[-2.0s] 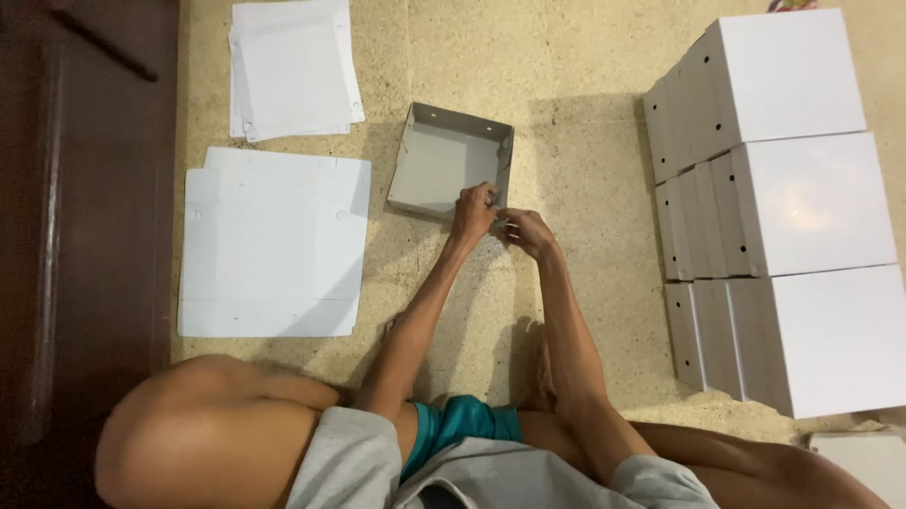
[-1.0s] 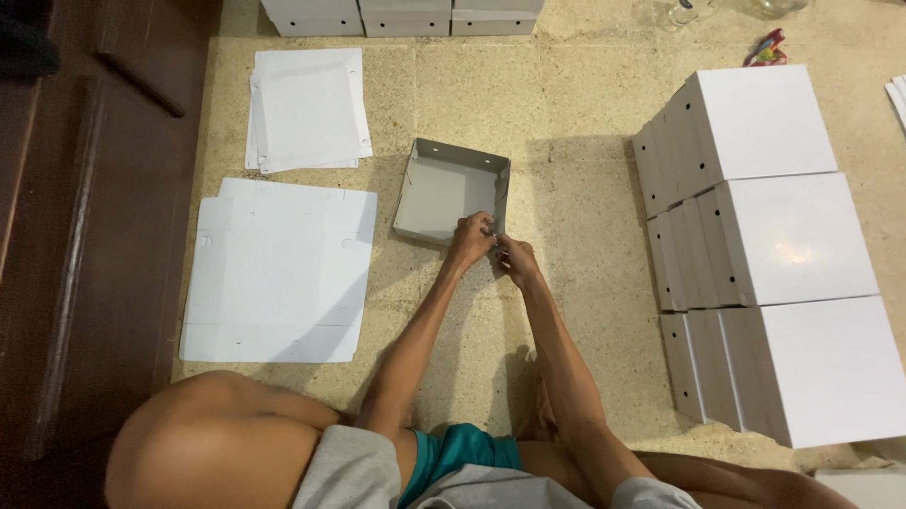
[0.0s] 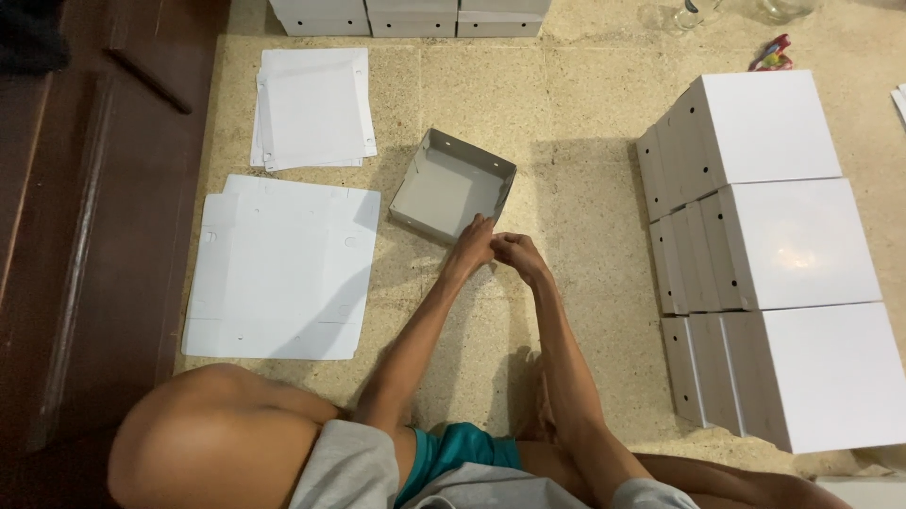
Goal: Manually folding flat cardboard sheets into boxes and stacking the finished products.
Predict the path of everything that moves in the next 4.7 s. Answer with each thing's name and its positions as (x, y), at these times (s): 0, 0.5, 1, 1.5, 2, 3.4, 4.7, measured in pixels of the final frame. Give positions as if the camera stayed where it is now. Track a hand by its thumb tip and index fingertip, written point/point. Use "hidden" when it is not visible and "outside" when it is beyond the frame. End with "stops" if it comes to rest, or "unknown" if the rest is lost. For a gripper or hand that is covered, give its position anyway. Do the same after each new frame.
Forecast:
open cardboard box with grey interior: (453, 189) (463, 198) (478, 206) (477, 207) (480, 227) (477, 234) (477, 222)
left hand: (486, 247)/(491, 234) (459, 254)/(463, 249) (467, 253)/(468, 256) (461, 256)/(463, 255) (530, 295)/(509, 249) (512, 308)/(506, 269) (515, 288)/(501, 276)
right hand: (490, 240)/(489, 242) (502, 243)/(497, 223) (498, 256)/(493, 254) (501, 254)/(495, 246) (529, 238)/(527, 240) (529, 242)/(526, 244) (528, 241)/(518, 236)

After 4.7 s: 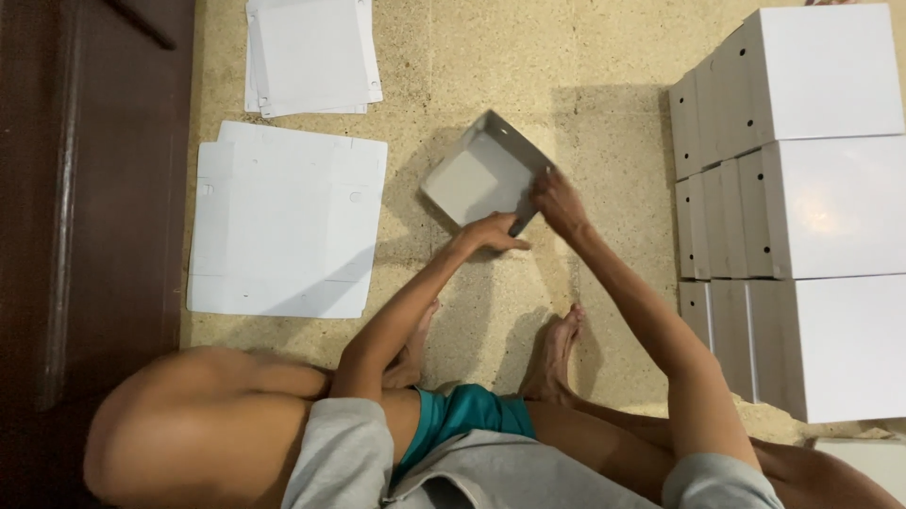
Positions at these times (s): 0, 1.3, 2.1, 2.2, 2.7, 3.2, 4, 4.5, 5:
open cardboard box with grey interior: (490, 175) (503, 171) (503, 171) (503, 172) (509, 167) (628, 21) outside (865, 105) (842, 103)
left hand: (528, 248)/(513, 234) (465, 154)/(438, 136) (474, 150)/(442, 126) (472, 153)/(438, 131) (464, 178)/(444, 152) (578, 41)/outside outside outside outside/(883, 8)
right hand: (544, 198)/(533, 192) (544, 171)/(558, 155) (535, 170)/(548, 131) (537, 172)/(552, 130) (554, 189)/(558, 171) (741, 84)/(751, 40) outside outside outside

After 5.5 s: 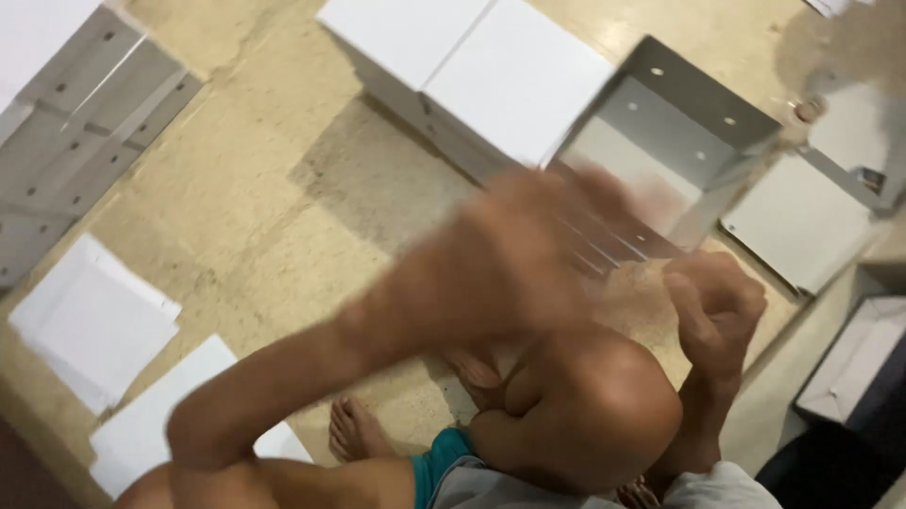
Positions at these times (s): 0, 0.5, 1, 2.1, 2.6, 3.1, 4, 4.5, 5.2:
white and grey cardboard lid sheet: (95, 322) (95, 322) (95, 322) (95, 322) (95, 322) outside outside outside (165, 316)
left hand: (593, 243)/(606, 250) outside outside (173, 427)/(125, 449) (119, 297)/(91, 305) (128, 294)/(104, 300) (57, 301)/(49, 299) (108, 263)/(85, 254) (248, 266)/(225, 251)
right hand: (675, 288)/(676, 278) (495, 342)/(497, 343) (306, 314)/(296, 300) (184, 300)/(188, 270) (205, 235)/(215, 220) (192, 240)/(204, 227) (165, 231)/(170, 214) (212, 212)/(211, 193) (357, 223)/(363, 198)

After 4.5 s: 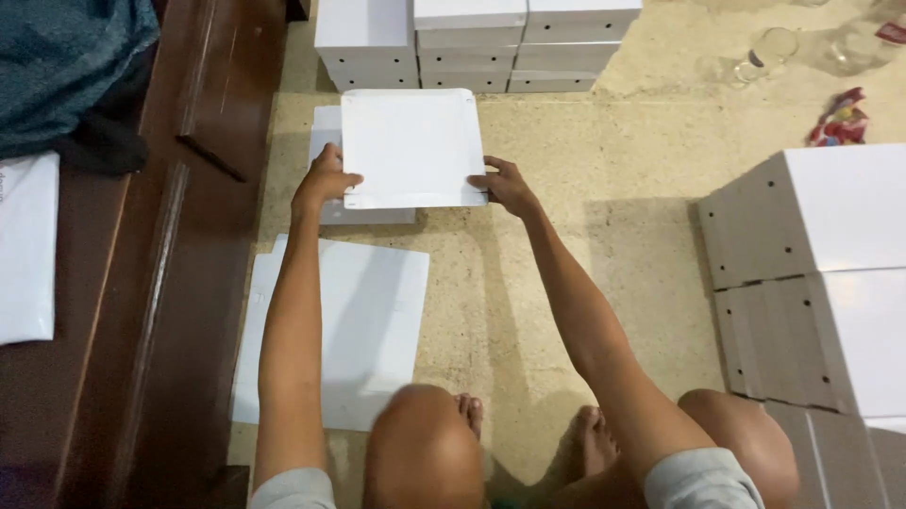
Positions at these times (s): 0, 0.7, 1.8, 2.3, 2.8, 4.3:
white and grey cardboard lid sheet: (413, 148) (531, 217) (526, 295) (560, 244) (516, 296) (520, 325)
left hand: (357, 177)/(340, 160) (473, 238)/(456, 215) (470, 315)/(462, 300) (469, 253)/(480, 253) (461, 303)/(454, 285) (462, 315)/(466, 268)
right hand: (472, 179)/(474, 163) (587, 249)/(594, 229) (580, 319)/(581, 319) (623, 275)/(617, 272) (580, 314)/(588, 295) (573, 332)/(578, 279)

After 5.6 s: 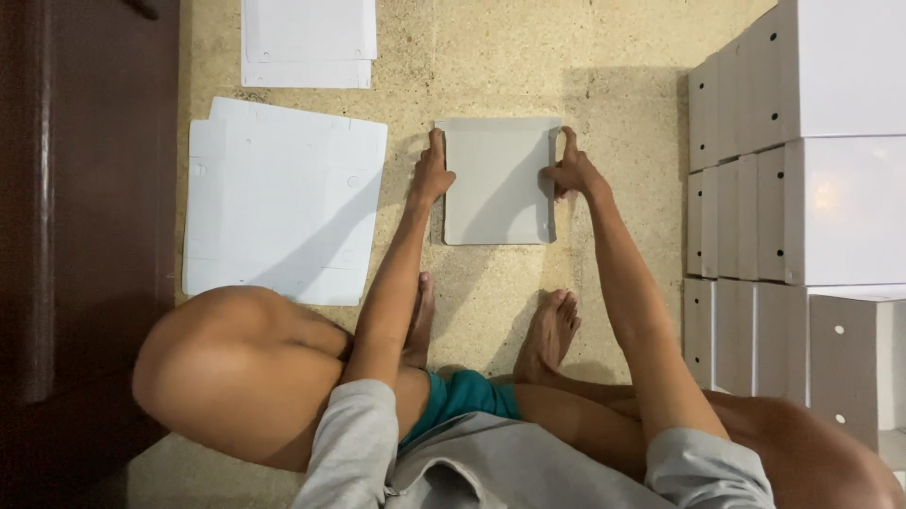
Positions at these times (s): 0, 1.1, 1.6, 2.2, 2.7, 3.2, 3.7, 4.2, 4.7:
white and grey cardboard lid sheet: (498, 181) (504, 150) (522, 137) (521, 138) (509, 145) (502, 151) (500, 155) (499, 155) (497, 165)
left hand: (445, 174)/(438, 133) (466, 181)/(457, 160) (504, 196)/(483, 172) (453, 176)/(455, 160) (459, 176)/(458, 152) (454, 175)/(449, 139) (455, 178)/(453, 141) (458, 174)/(455, 144) (452, 166)/(451, 151)
right hand: (544, 172)/(565, 130) (573, 175)/(601, 162) (578, 165)/(614, 151) (562, 181)/(576, 153) (553, 177)/(561, 150) (547, 206)/(558, 150) (538, 203)/(552, 152) (543, 202)/(553, 153) (545, 180)/(549, 161)

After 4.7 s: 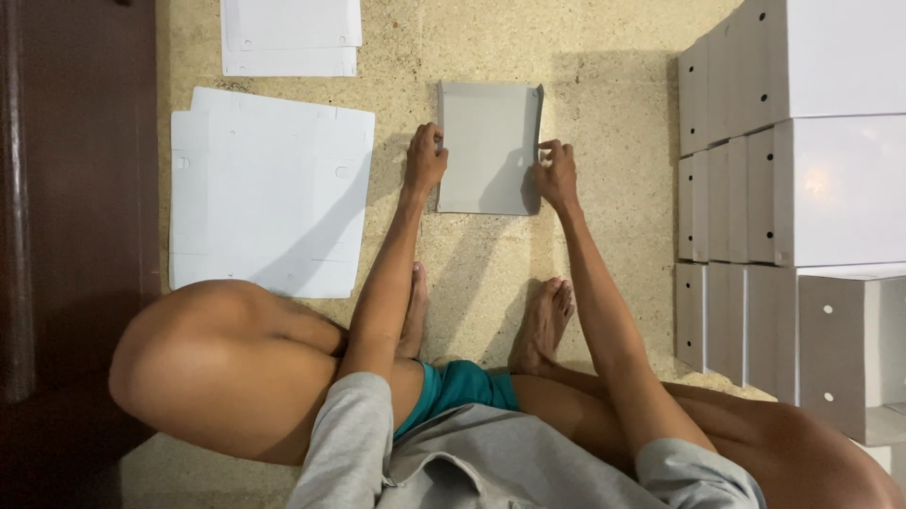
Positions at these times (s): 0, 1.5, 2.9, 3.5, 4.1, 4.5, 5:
white and grey cardboard lid sheet: (488, 148) (493, 142) (490, 138) (484, 146) (503, 145) (450, 178) (456, 172)
left hand: (443, 150)/(441, 134) (447, 133)/(442, 108) (432, 197)/(437, 197) (449, 197)/(466, 195) (516, 199)/(512, 205) (534, 196)/(527, 192) (524, 201)/(526, 193)
right hand: (538, 163)/(541, 144) (545, 137)/(547, 123) (553, 201)/(538, 190) (544, 182)/(535, 177) (535, 212)/(546, 226) (530, 182)/(535, 175) (534, 191)/(532, 195)

